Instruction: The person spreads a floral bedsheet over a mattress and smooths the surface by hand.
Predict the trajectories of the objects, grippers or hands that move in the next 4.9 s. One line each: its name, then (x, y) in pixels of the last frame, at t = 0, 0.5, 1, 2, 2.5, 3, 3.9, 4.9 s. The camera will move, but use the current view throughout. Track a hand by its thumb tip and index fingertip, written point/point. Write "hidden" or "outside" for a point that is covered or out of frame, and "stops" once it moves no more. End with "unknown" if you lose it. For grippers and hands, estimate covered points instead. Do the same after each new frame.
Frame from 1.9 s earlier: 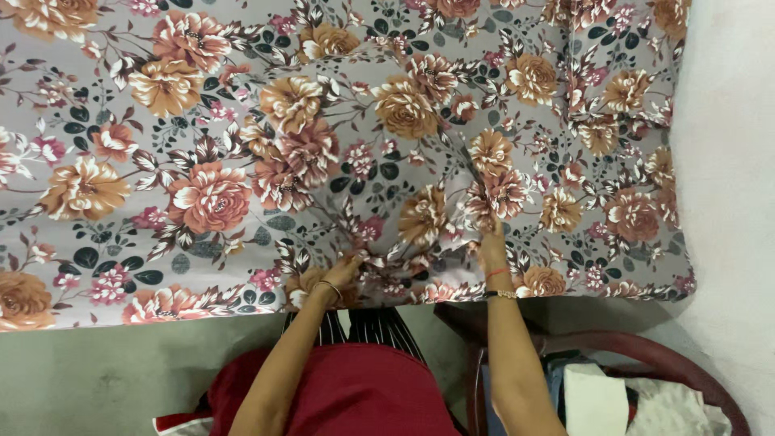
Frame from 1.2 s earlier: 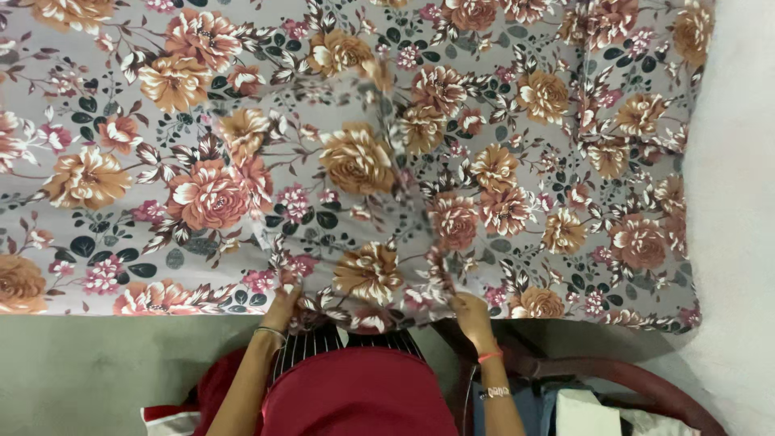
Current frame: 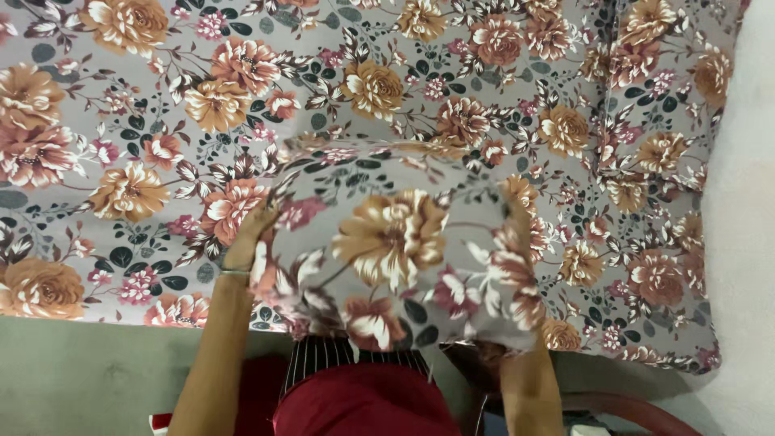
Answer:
grey floral pillow: (390, 242) (420, 280) (429, 308) (420, 169) (415, 183) (416, 183) (475, 142) (426, 189)
left hand: (276, 212)/(282, 210) (318, 291)/(326, 289) (351, 269)/(354, 275) (331, 265)/(330, 267) (344, 261)/(344, 259) (313, 281)/(304, 275) (428, 216)/(415, 201) (395, 301)/(388, 309)
right hand: (503, 210)/(495, 202) (505, 315)/(493, 314) (548, 310)/(519, 313) (467, 270)/(475, 265) (496, 293)/(494, 297) (498, 265)/(501, 252) (472, 171)/(478, 153) (497, 277)/(497, 287)

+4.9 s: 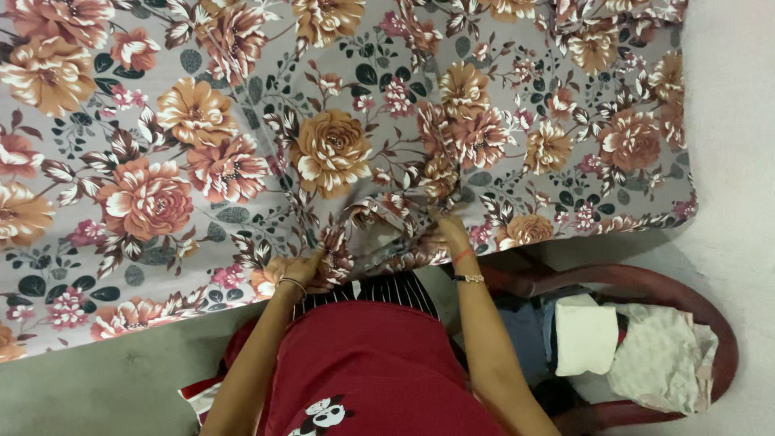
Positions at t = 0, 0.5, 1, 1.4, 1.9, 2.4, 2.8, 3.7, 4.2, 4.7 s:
grey floral pillow: (337, 121) (350, 133) (344, 139) (342, 136) (347, 127) (337, 137) (343, 126) (550, 150) (528, 143) (531, 134)
left hand: (328, 258)/(324, 266) (324, 275)/(336, 278) (324, 293)/(324, 293) (320, 297)/(320, 297) (319, 289)/(308, 288) (314, 189)/(279, 180) (346, 159)/(337, 148) (582, 192)/(558, 176) (558, 184)/(533, 169) (598, 151)/(572, 125)
right hand: (433, 210)/(439, 217) (434, 224)/(429, 226) (474, 251)/(470, 247) (481, 234)/(491, 222) (475, 239)/(475, 237) (424, 143)/(450, 120) (438, 136)/(438, 129) (703, 185)/(699, 176) (674, 179)/(658, 174) (676, 150)/(676, 142)

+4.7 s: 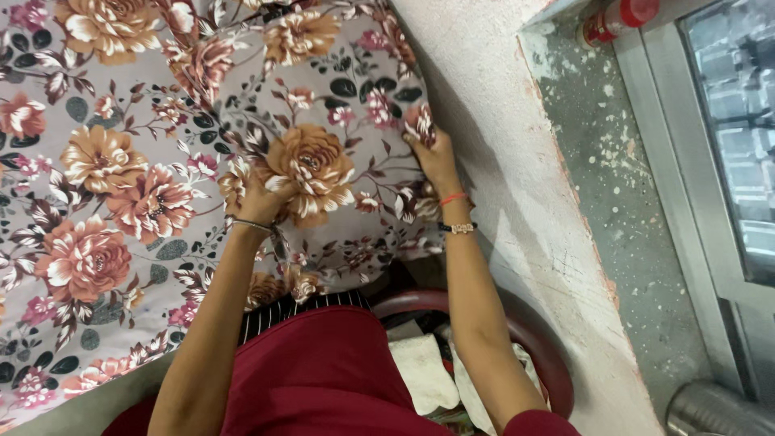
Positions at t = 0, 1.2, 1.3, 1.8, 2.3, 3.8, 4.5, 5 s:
grey floral pillow: (325, 139) (340, 152) (341, 150) (339, 156) (311, 127) stops
left hand: (295, 187)/(256, 163) (315, 313)/(315, 308) (316, 313)/(319, 315) (293, 283)/(286, 282) (330, 225)/(338, 178) outside outside outside
right hand: (405, 140)/(408, 125) (417, 271)/(438, 273) (390, 287)/(392, 285) (367, 292)/(402, 288) (389, 175)/(411, 156) outside outside outside

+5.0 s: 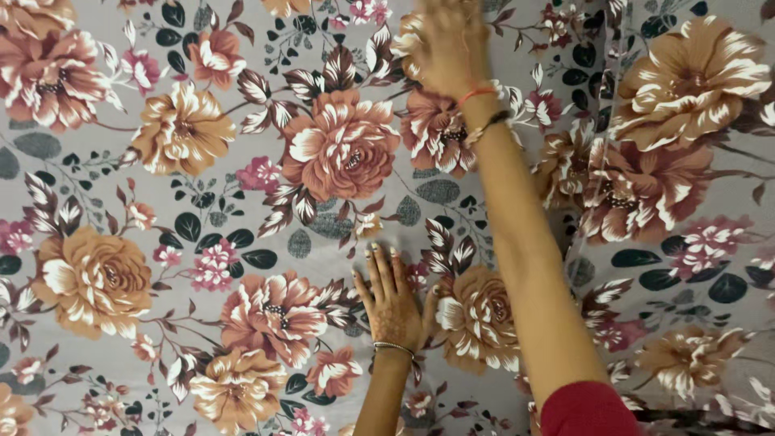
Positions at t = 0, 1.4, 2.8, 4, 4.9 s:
left hand: (436, 289)/(389, 255) (363, 419)/(354, 380) outside outside outside
right hand: (411, 57)/(423, 15) outside/(449, 413) outside outside outside

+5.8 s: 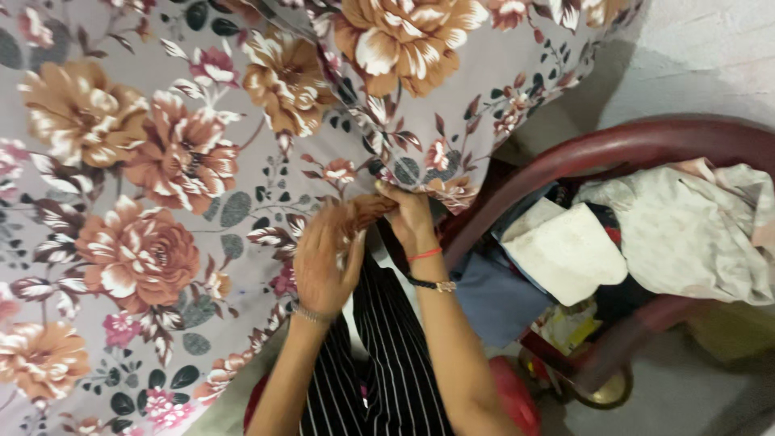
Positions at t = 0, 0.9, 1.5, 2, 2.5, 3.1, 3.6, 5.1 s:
left hand: (363, 240)/(343, 212) (233, 288)/(217, 256) (192, 345)/(193, 320) (224, 359)/(242, 340) (168, 348)/(193, 353) (205, 326)/(224, 323) (217, 305)/(236, 276) (154, 397)/(126, 369)
right hand: (383, 186)/(391, 172) (313, 233)/(337, 203) (286, 301)/(298, 283) (290, 303)/(248, 289) (270, 283)/(254, 266) (314, 254)/(315, 246) (331, 222)/(341, 211) (134, 326)/(145, 286)

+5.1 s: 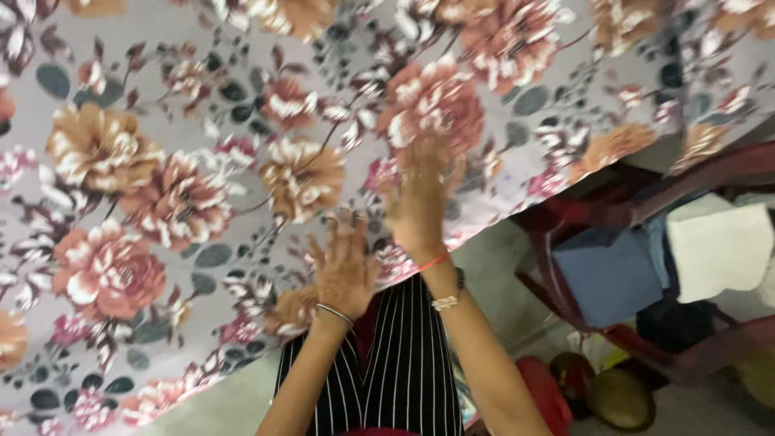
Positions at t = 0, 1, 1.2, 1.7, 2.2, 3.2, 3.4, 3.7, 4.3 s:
left hand: (378, 262)/(359, 225) (260, 341)/(278, 324) (243, 353)/(261, 329) (272, 341)/(278, 329) (274, 364)/(260, 343) (139, 405)/(160, 397) (153, 401)/(159, 388) (112, 426)/(119, 407) outside/(51, 428)
right hand: (401, 184)/(425, 147) (384, 295)/(380, 285) (376, 293)/(375, 286) (365, 293)/(378, 289) (306, 304)/(301, 284) (254, 365)/(254, 357) (226, 372)/(230, 359) (172, 391)/(178, 378) (107, 416)/(116, 407)

